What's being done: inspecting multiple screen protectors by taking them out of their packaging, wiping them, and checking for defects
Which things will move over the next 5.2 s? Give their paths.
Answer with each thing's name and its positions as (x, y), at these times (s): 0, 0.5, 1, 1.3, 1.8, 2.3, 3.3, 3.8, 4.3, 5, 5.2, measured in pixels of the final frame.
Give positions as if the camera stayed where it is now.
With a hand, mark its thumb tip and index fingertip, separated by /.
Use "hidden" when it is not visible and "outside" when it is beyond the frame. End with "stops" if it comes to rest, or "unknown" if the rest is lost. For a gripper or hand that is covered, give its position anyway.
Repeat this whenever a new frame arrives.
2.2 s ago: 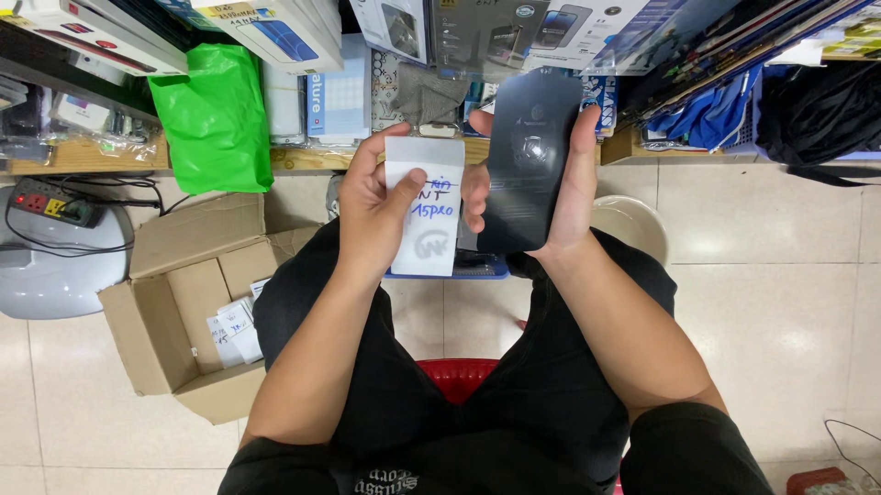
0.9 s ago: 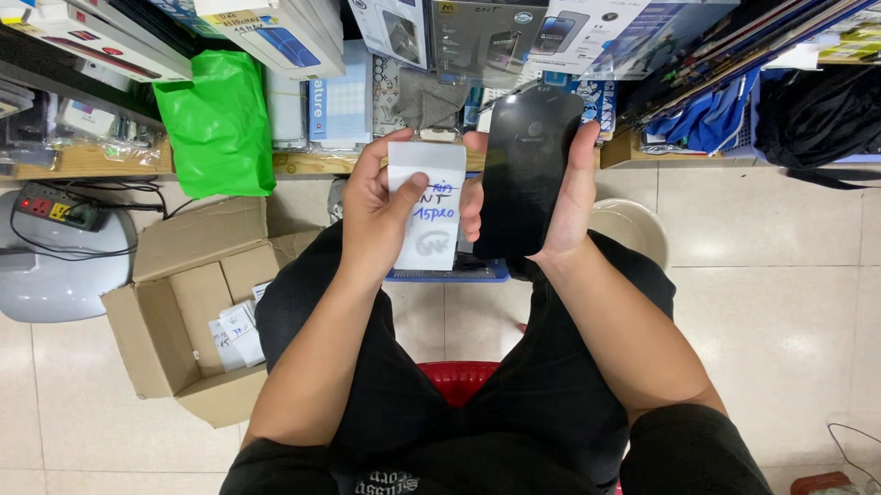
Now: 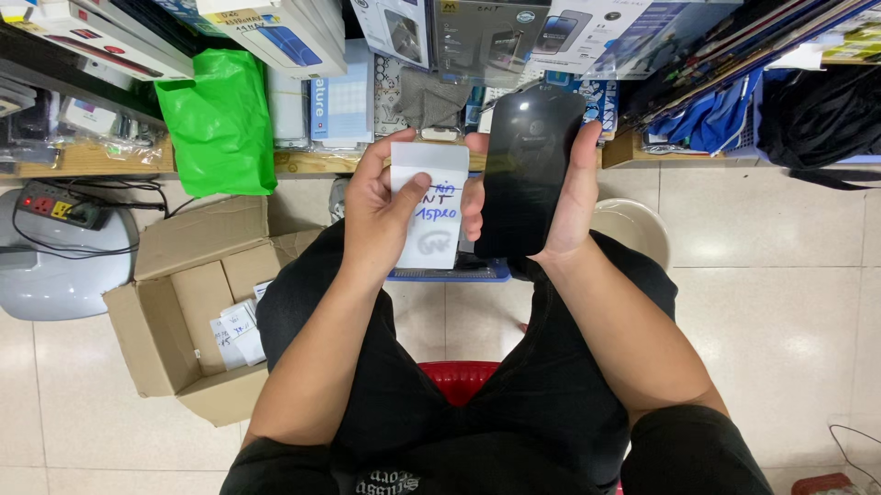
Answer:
white sleeve with blue crossed-out writing: (429, 206) (429, 207) (431, 203) (447, 209) (470, 246) (479, 259) (476, 246) (481, 251) (493, 253) (476, 248) (462, 239)
black glass screen protector: (529, 170) (524, 176) (518, 160) (507, 155) (498, 150) (508, 158) (569, 134) (559, 138) (534, 139) (487, 171) (466, 167)
left hand: (426, 174)/(412, 139) (426, 175)/(412, 134) (428, 177)/(419, 147) (439, 182)/(440, 182) (460, 202)/(436, 233) (458, 202)/(451, 230) (484, 218)/(483, 223) (488, 222)/(486, 231) (495, 221)/(480, 239) (469, 196)/(460, 220) (453, 185)/(453, 199)
right hand: (597, 132)/(468, 146) (600, 145)/(461, 148) (561, 149)/(492, 105) (479, 152)/(539, 72) (477, 115)/(521, 88) (585, 81)/(495, 68) (655, 65)/(543, 55) (635, 69)/(525, 64) (606, 75)/(513, 58) (554, 92)/(478, 116) (512, 117)/(451, 150)

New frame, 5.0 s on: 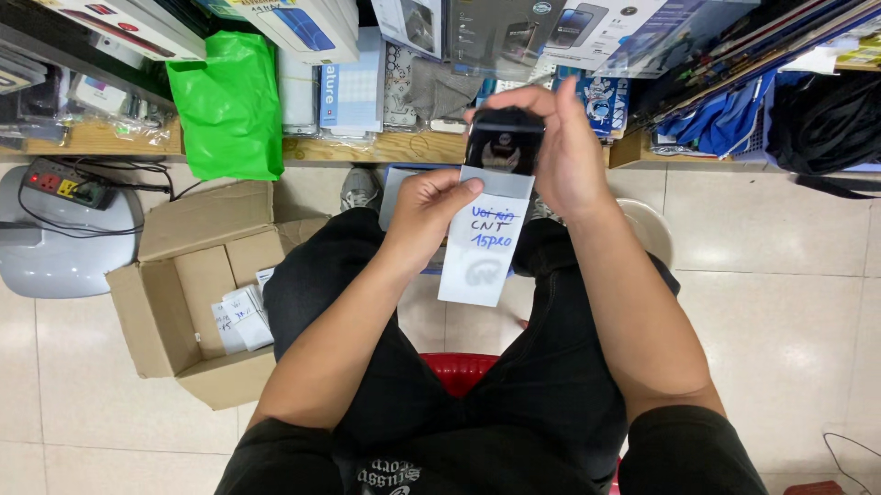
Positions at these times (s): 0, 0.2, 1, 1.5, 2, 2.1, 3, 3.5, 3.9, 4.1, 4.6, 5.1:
white sleeve with blue crossed-out writing: (485, 237) (472, 227) (456, 206) (440, 171) (436, 209) (427, 211) hidden hidden hidden hidden hidden hidden
black glass screen protector: (501, 158) (480, 154) hidden hidden hidden hidden hidden hidden hidden hidden hidden hidden
white sleeve marked CNT 15 PRO: (445, 186) (445, 186) (445, 186) (445, 186) (445, 186) (445, 186) (445, 186) (448, 200) (423, 144) (426, 153) (410, 111) (385, 127)
left hand: (480, 184)/(471, 208) (465, 172)/(464, 186) (465, 168)/(460, 153) (444, 147)/(427, 115) (378, 124)/(350, 94) (373, 126)/(348, 96) (364, 119)/(360, 97) (375, 123)/(372, 103) (369, 113)/(352, 87) (433, 120)/(431, 106) (373, 82)/(464, 91) (355, 96)/(464, 101)
right hand: (572, 80)/(494, 102) (528, 104)/(464, 137) (473, 159)/(471, 138) (450, 171)/(453, 139) (436, 202)/(437, 211) (425, 211)/(430, 219) (424, 202)/(430, 193) (441, 212)/(476, 189) (427, 157)/(428, 143) (440, 154)/(440, 141) (446, 194)/(447, 202) (439, 210)/(438, 197)

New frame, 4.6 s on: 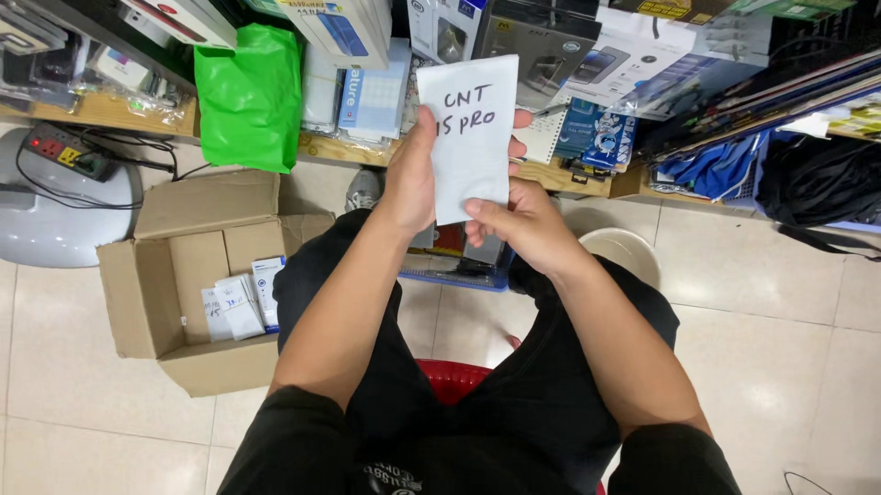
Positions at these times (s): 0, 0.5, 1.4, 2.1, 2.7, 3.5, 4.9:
white sleeve marked CNT 15 PRO: (469, 139) (441, 150) (477, 196) (540, 251) (560, 254) (567, 260) (503, 295)
black screen protector with eagle print: hidden (451, 62) (490, 91) (561, 147) (586, 149) (619, 149) (521, 216)
left hand: (426, 103)/(505, 119) (405, 112)/(501, 128) (439, 135)/(522, 162) (503, 175)/(569, 222) (519, 187)/(582, 230) (524, 221)/(579, 235) (488, 168)/(567, 200)
right hand: (467, 209)/(466, 217) (459, 224)/(459, 211) (567, 159)/(526, 138) (626, 143)/(542, 106) (668, 125)/(596, 87) (718, 109)/(657, 67) (613, 131)/(558, 113)

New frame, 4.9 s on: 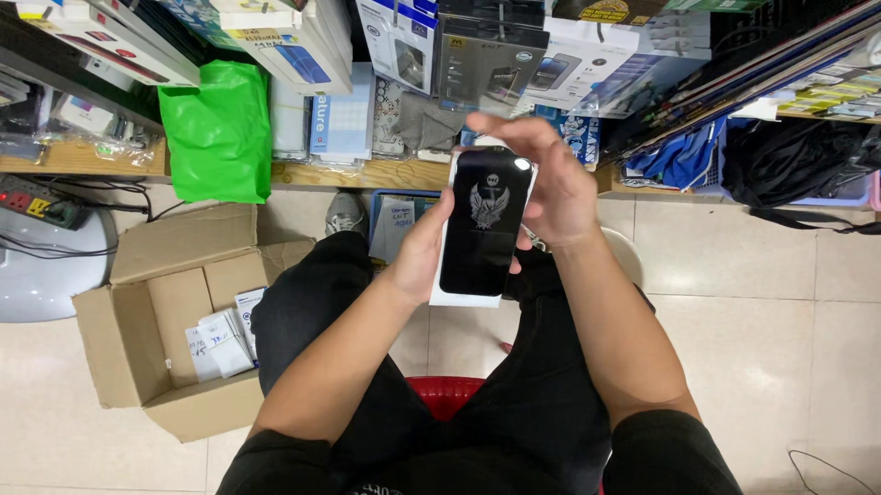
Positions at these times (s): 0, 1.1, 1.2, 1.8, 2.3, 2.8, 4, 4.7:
white sleeve marked CNT 15 PRO: (461, 297) (430, 280) (427, 279) (363, 235) (423, 230) (390, 236) (370, 243) (388, 239)
black screen protector with eagle print: (486, 221) (464, 206) (461, 202) (385, 160) (452, 193) (420, 177) (386, 162) (417, 180)
left hand: (449, 178)/(528, 202) (429, 181)/(491, 183) (427, 177)/(491, 185) (335, 135)/(425, 123) (430, 179)/(459, 161) (378, 147)/(443, 136) (331, 139)/(420, 124) (364, 151)/(444, 138)
right hand: (561, 132)/(509, 120) (499, 213)/(496, 132) (492, 219)/(487, 135) (418, 299)/(384, 238) (475, 213)/(486, 125) (413, 280)/(389, 217) (418, 302)/(382, 248) (426, 285)/(393, 231)

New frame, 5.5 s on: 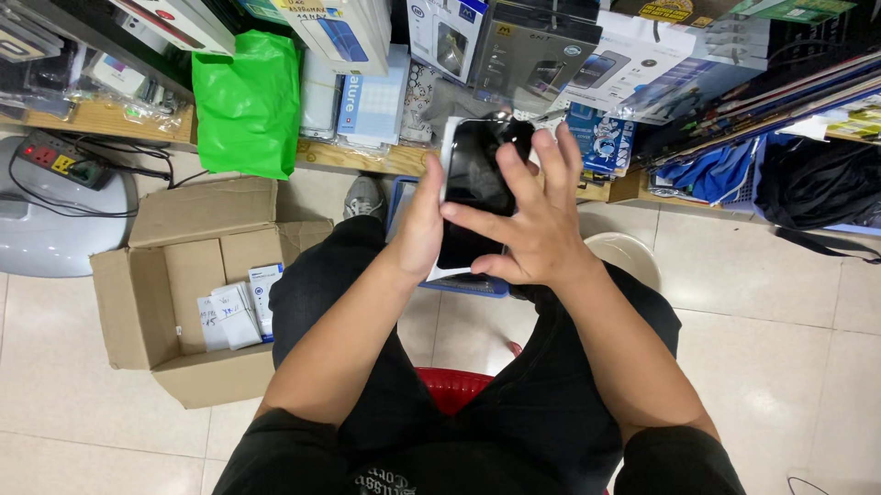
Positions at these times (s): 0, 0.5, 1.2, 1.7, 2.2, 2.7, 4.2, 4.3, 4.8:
white sleeve marked CNT 15 PRO: (445, 220) (467, 279) (451, 271) (434, 252) (418, 239) (407, 226) (437, 203) (435, 204) (448, 173)
black screen protector with eagle print: (483, 194) (502, 211) (492, 201) (467, 175) (425, 150) (420, 150) (476, 193) (476, 192) (476, 174)
left hand: (433, 151)/(501, 141) (480, 180)/(523, 166) (457, 168)/(503, 162) (429, 134)/(466, 126) (376, 109)/(443, 106) (365, 110)/(426, 79) (432, 145)/(503, 122) (431, 137)/(514, 130) (468, 156)/(460, 96)
right hand: (471, 277)/(442, 217) (519, 234)/(530, 146) (541, 212)/(545, 125) (508, 233)/(501, 141) (483, 293)/(463, 201) (452, 298)/(429, 238) (552, 173)/(553, 113) (549, 160)/(553, 122) (485, 194)/(516, 132)

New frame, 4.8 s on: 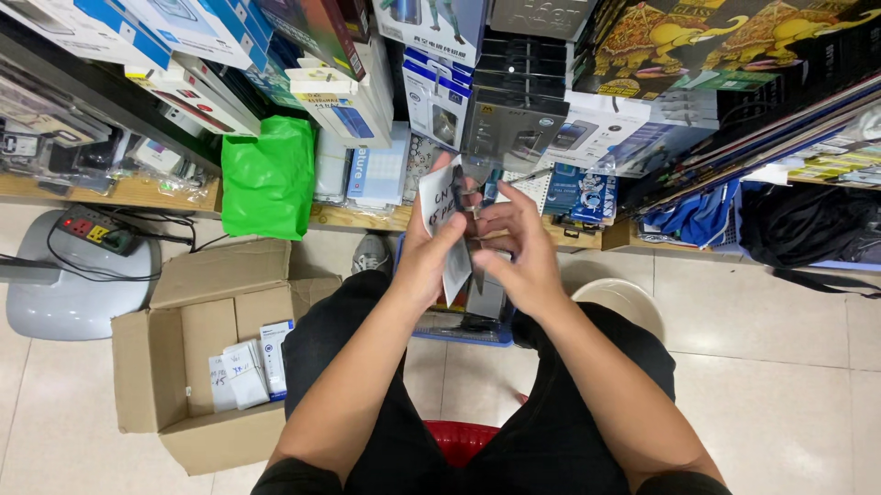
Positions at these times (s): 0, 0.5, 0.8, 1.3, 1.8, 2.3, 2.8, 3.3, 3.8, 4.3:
white sleeve marked CNT 15 PRO: (443, 227) (396, 201) (412, 208) (422, 214) (430, 218) (435, 220) (458, 229) (416, 232) (446, 188) (483, 211)
black screen protector with eagle print: (468, 227) (540, 191) (539, 206) (524, 204) (522, 202) (519, 203) (496, 208) (451, 240) (465, 246) (498, 276)
left hand: (459, 212)/(451, 163) (383, 176)/(405, 150) (394, 182)/(417, 160) (408, 183)/(431, 169) (395, 188)/(447, 174) (410, 194)/(467, 178) (446, 206)/(456, 166) (404, 195)/(477, 192) (422, 198)/(495, 216) (475, 220)/(533, 240)
right hand: (477, 244)/(502, 190) (594, 193)/(504, 184) (601, 204)/(496, 210) (568, 198)/(490, 203) (562, 199)/(491, 194) (560, 200)/(485, 197) (477, 239)/(535, 176) (528, 238)/(535, 188) (553, 208)/(525, 192) (562, 231)/(532, 169)

